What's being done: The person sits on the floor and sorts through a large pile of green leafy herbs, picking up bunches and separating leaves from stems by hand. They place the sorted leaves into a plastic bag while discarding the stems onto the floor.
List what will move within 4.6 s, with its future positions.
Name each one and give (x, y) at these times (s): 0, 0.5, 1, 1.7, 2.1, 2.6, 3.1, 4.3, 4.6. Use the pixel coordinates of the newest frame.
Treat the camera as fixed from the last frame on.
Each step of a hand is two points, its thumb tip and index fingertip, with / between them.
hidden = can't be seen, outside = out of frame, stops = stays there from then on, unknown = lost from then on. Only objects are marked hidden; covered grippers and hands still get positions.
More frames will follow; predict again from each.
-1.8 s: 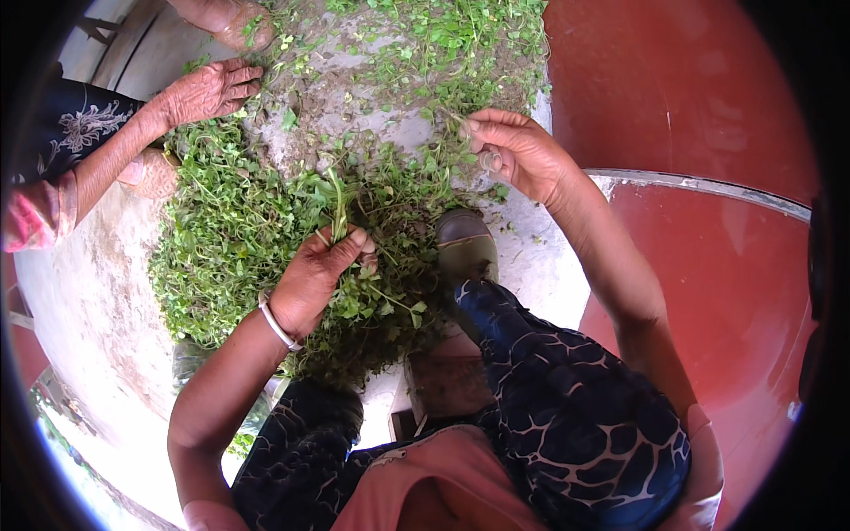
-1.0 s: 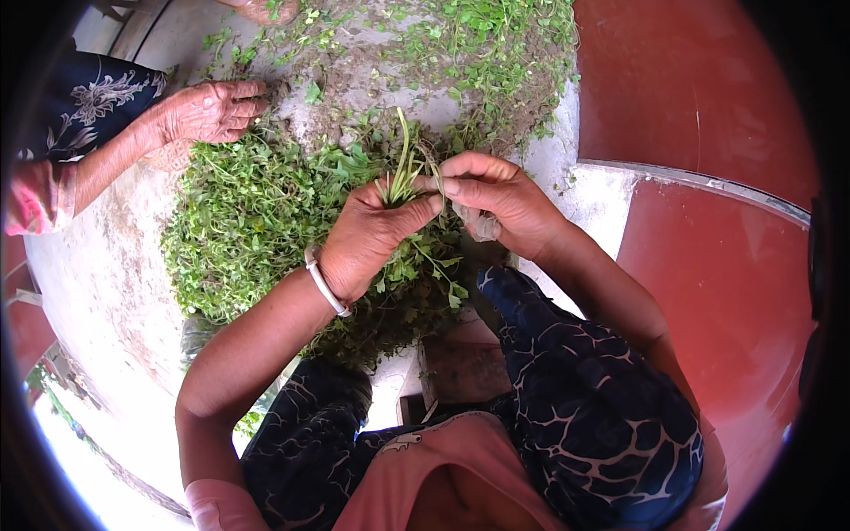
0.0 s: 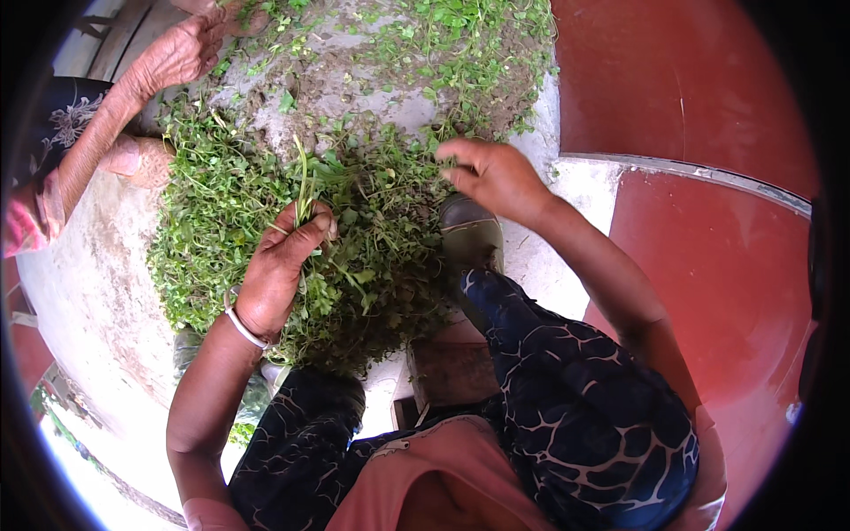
bunch of green herbs with long stems: (311, 228) (313, 229) (330, 210) (398, 200) (364, 200) (328, 218) (336, 219) (336, 235) (333, 231)
leafy green herb sprig: hidden (433, 112) (445, 137) (446, 186) (436, 191) (386, 210) (385, 216) hidden hidden
left hand: (326, 225)/(333, 223) (326, 213)/(332, 209) (374, 199)/(371, 187) (424, 198)/(424, 178) (388, 177)/(397, 177) (339, 177)/(351, 181) (345, 181)/(357, 187) (338, 185)/(353, 195) (329, 177)/(345, 191)
right hand: (448, 181)/(441, 162) (476, 126)/(473, 122) (482, 152)/(478, 148) (456, 184)/(456, 195) (447, 190)/(448, 199) (414, 227)/(392, 197) (417, 225)/(409, 229) (391, 255)/(378, 243) (392, 250)/(386, 245)

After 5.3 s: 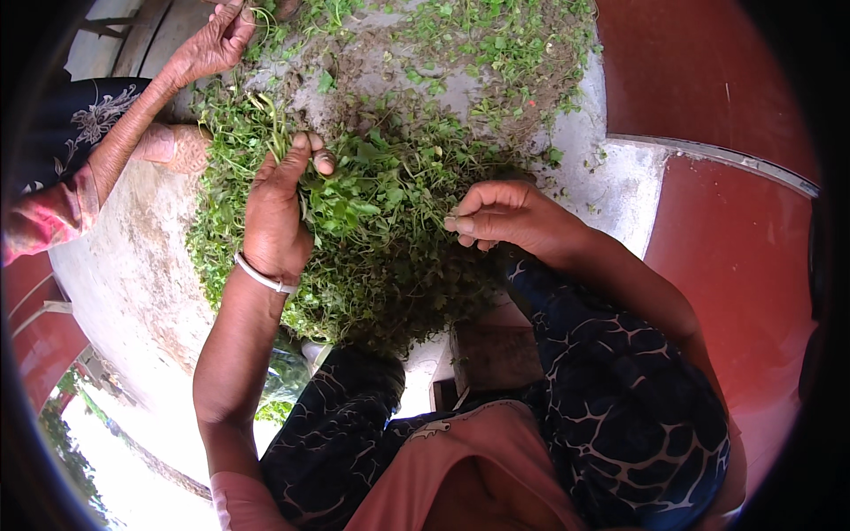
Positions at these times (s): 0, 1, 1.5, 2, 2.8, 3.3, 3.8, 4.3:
bunch of green herbs with long stems: (312, 186) (365, 216) (387, 228) (356, 257) (360, 252) (357, 228) (396, 237) (360, 224)
left hand: (306, 141)/(317, 144) (397, 194)/(400, 194) (426, 232)/(426, 222) (372, 244)/(384, 255) (388, 236)/(393, 242) (403, 202)/(409, 197) (430, 233)/(432, 230) (386, 215)/(390, 220)
right hand: (465, 222)/(462, 227) (460, 222)/(451, 224) (468, 198)/(459, 205) (447, 244)/(424, 209) (429, 236)/(417, 231) (453, 215)/(446, 220) (459, 214)/(454, 217) (487, 157)/(488, 133)

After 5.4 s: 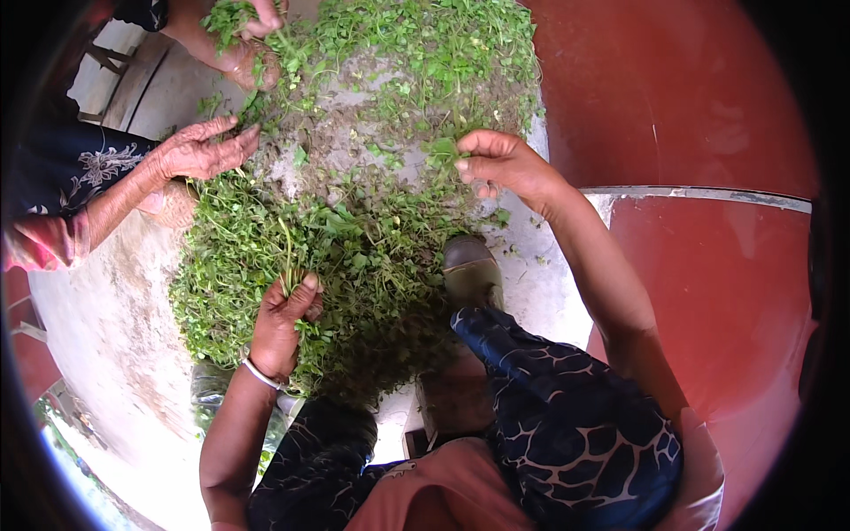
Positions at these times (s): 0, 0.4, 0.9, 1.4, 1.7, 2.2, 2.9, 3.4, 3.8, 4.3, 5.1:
bunch of green herbs with long stems: (295, 289) (351, 261) (380, 252) (376, 250) (376, 250) (330, 244) (314, 253) (267, 279) (330, 303) (383, 288) (378, 286)
broad-leaved herb sprig: (445, 151) (472, 216) (477, 200) (457, 222) (446, 225) hidden hidden hidden hidden hidden hidden
long thin herb stalk: hidden hidden hidden hidden hidden hidden hidden hidden (455, 222) (421, 250) (422, 247)
left hand: (318, 279)/(319, 283) (391, 250)/(393, 230) (412, 243)/(413, 234) (415, 231)/(417, 217) (411, 232)/(413, 221) (361, 214)/(360, 204) (340, 226)/(339, 216) (295, 274)/(282, 244) (354, 286)/(358, 285) (409, 254)/(412, 258) (404, 281)/(405, 280)
right hand: (467, 164)/(462, 159) (473, 219)/(447, 205) (465, 206)/(437, 207) (445, 239)/(431, 239) (433, 236)/(419, 238) (481, 201)/(485, 162) (429, 244)/(426, 247) (483, 204)/(477, 191) (465, 222)/(469, 225) (428, 283)/(430, 283) (424, 286)/(428, 293)

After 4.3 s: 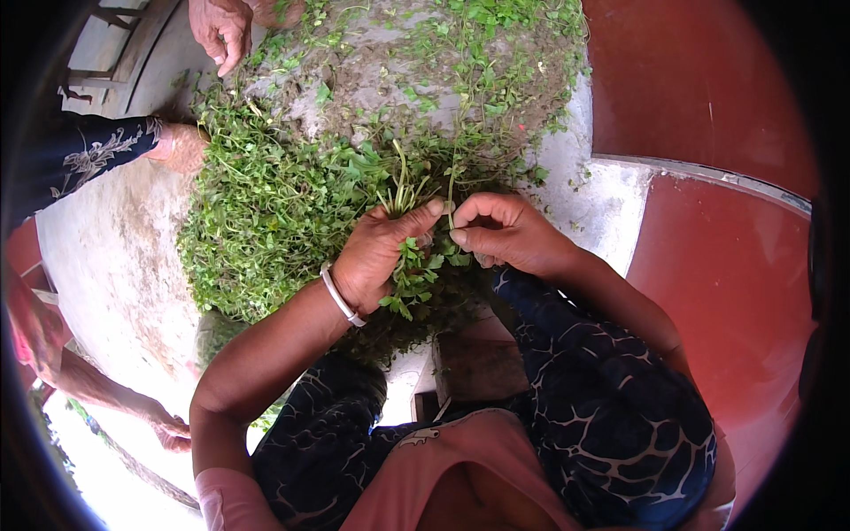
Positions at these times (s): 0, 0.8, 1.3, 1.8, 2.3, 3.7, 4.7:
bunch of green herbs with long stems: (406, 239) (401, 236) (357, 235) (350, 240) (352, 241) (420, 207) (354, 211)
left hand: (438, 203)/(441, 208) (430, 233)/(431, 231) (372, 225)/(381, 220) (382, 233)/(378, 220) (383, 233)/(380, 222) (465, 215)/(458, 187) (366, 214)/(367, 197)
right hand: (457, 236)/(459, 237) (453, 240)/(456, 248) (486, 160)/(490, 158) (476, 164)/(466, 156) (462, 160)/(461, 156) (490, 175)/(470, 171) (517, 166)/(499, 157)

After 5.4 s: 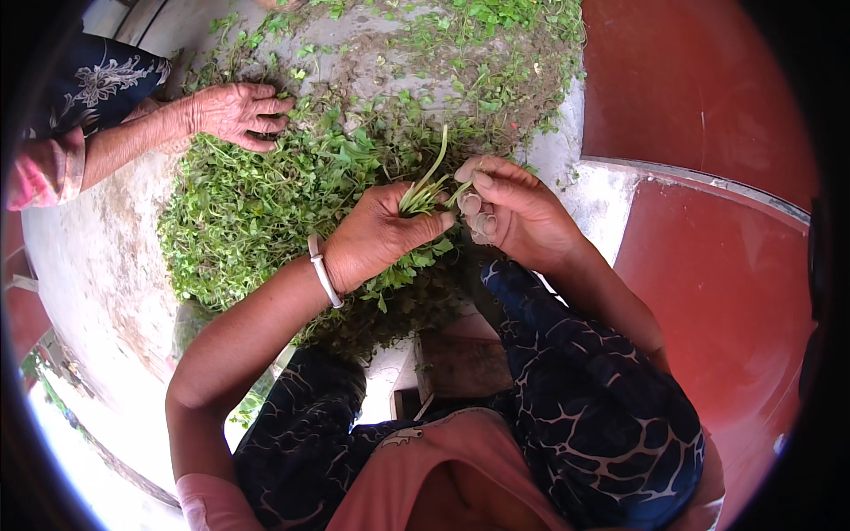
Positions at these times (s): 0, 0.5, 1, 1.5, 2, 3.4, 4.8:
bunch of green herbs with long stems: (413, 219) (396, 226) (339, 229) (290, 200) (322, 213) (202, 464) (214, 395)
small herb sprig: (456, 198) (432, 228) hidden hidden hidden hidden hidden
slender herb sprig: hidden hidden hidden (476, 101) (399, 193) hidden hidden
left hand: (447, 221)/(452, 204) (418, 226)/(424, 216) (372, 217)/(371, 221) (310, 166)/(325, 175) (374, 195)/(377, 174) (176, 438)/(185, 440) (208, 398)/(212, 393)
right hand: (486, 177)/(466, 176) (468, 222)/(458, 221) (489, 100)/(480, 87) (499, 109)/(495, 101) (448, 192)/(444, 188) (456, 226)/(449, 225) (477, 207)/(465, 203)

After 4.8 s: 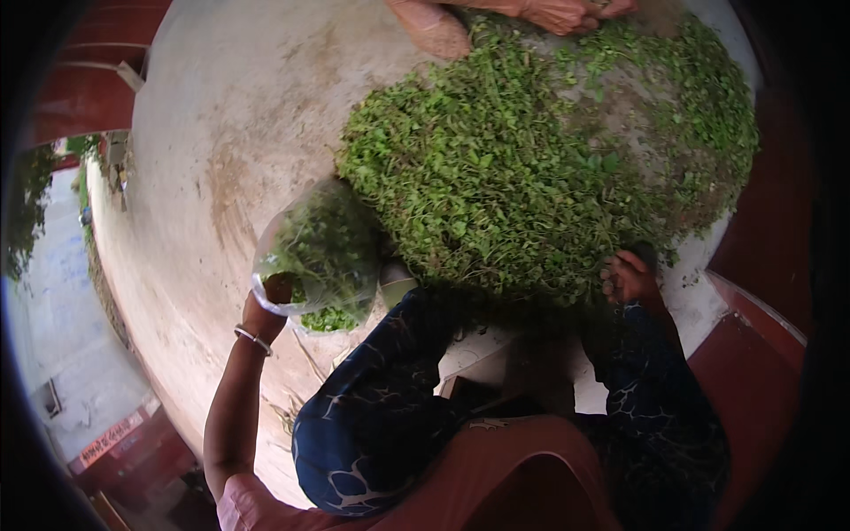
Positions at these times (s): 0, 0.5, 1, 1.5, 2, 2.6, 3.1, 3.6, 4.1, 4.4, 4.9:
tangled handful of green herbs: hidden (703, 118) (703, 118) (699, 119) (738, 140) (672, 164) (668, 171) (707, 177) (692, 184) stops
left hand: (289, 284)/(293, 282) (236, 258)/(238, 265) (592, 240)/(613, 217) (568, 236)/(572, 215) (557, 229)/(562, 209) (556, 226)/(559, 205) (562, 227)/(565, 205) (562, 225)/(565, 203) (586, 205)/(592, 193) (593, 178)/(610, 174) (615, 202)/(620, 199)
right hand: (622, 260)/(610, 252) (686, 191)/(695, 179) (648, 197)/(653, 175) (691, 145)/(689, 121) (759, 150)/(758, 142) (697, 229)/(700, 223) (674, 182)/(678, 168) (726, 192)/(723, 202) (715, 222)/(719, 214) (681, 233)/(683, 224) (651, 224)/(652, 208)

